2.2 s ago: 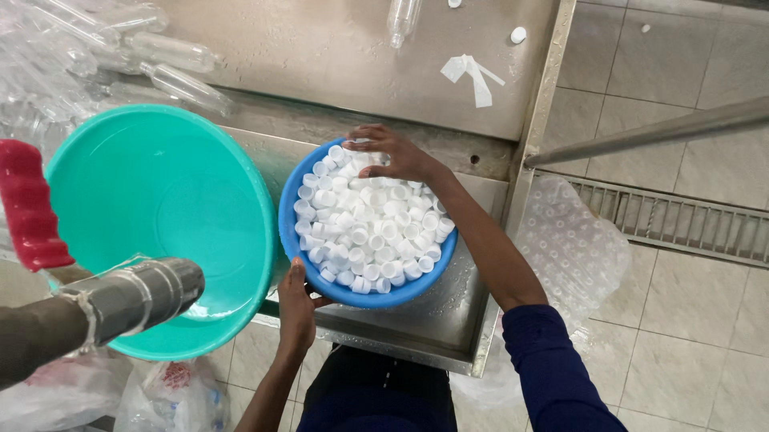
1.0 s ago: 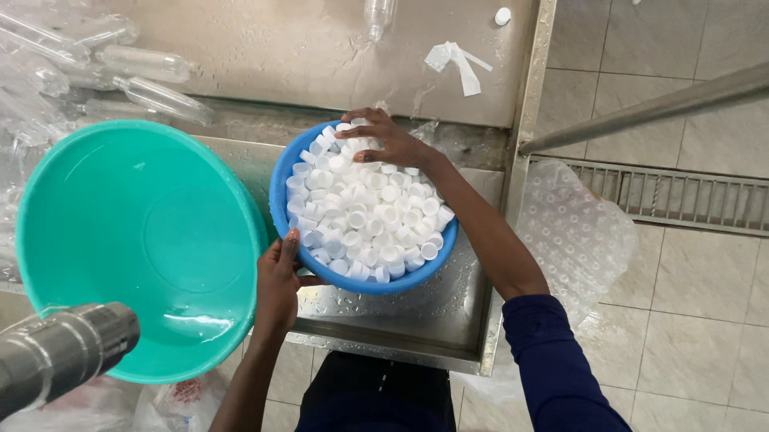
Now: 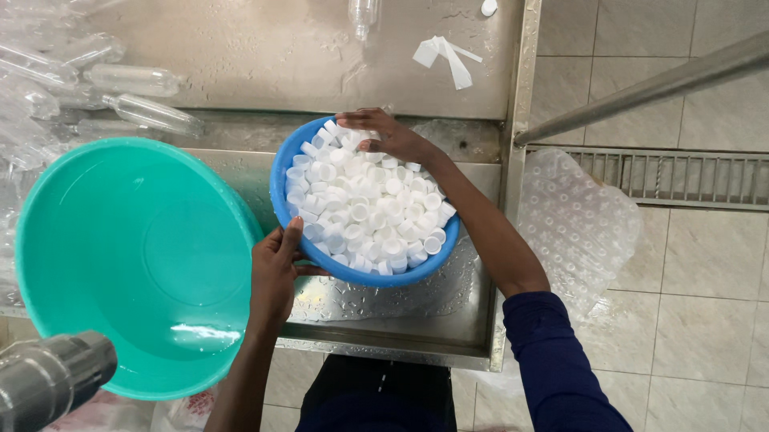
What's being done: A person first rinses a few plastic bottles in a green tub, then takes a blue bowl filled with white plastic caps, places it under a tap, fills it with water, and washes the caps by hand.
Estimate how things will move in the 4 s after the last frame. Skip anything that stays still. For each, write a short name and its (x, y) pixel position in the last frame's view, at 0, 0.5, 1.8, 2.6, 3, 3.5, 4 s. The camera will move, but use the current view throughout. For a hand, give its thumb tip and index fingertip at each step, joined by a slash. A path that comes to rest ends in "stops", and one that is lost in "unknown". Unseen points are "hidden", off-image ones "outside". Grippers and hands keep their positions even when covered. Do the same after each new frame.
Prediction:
blue bowl of white plastic caps: (364, 202) (369, 194) (388, 177) (391, 173) (394, 174) (364, 199) (354, 239)
left hand: (299, 225)/(314, 239) (302, 211)/(313, 230) (330, 159)/(332, 195) (339, 149)/(337, 187) (340, 144)/(339, 182) (286, 229)/(294, 251) (305, 299)/(319, 290)
right hand: (354, 154)/(336, 128) (361, 148)/(342, 123) (385, 126)/(362, 108) (388, 122)/(364, 104) (389, 122)/(367, 103) (346, 151)/(331, 128) (291, 235)/(280, 213)

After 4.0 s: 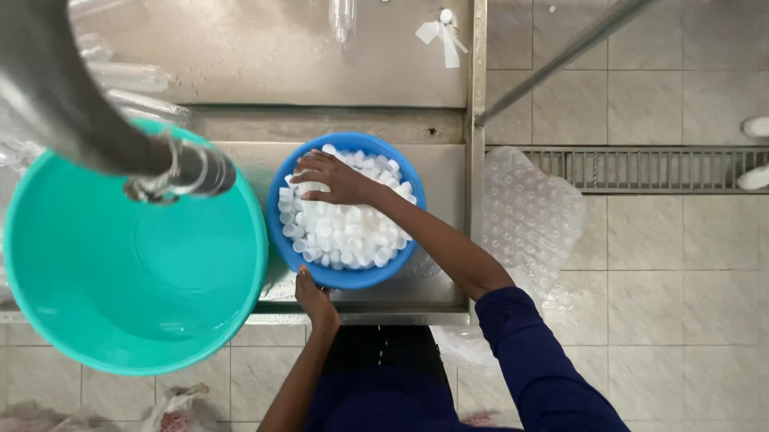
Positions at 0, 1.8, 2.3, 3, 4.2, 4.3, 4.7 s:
blue bowl of white plastic caps: (346, 211) (328, 224) stops
metal tap with red lever handle: (174, 168) hidden (254, 108) (267, 123) (321, 102) (327, 99) (331, 99)
right hand: (290, 208)/(279, 190) outside unknown

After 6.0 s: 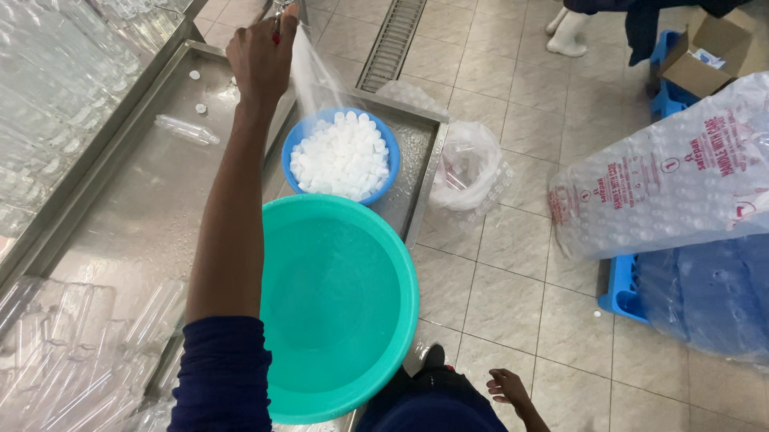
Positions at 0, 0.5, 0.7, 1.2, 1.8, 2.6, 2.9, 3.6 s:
metal tap with red lever handle: (282, 8) (282, 16) (282, 9) (280, 28) hidden hidden hidden hidden
left hand: (297, 12)/(275, 57) (287, 16)/(274, 57) (294, 14)/(276, 59) (289, 14)/(277, 59) (282, 22)/(276, 60) (286, 18)/(293, 58) (284, 22)/(290, 60) (294, 29)/(289, 59)

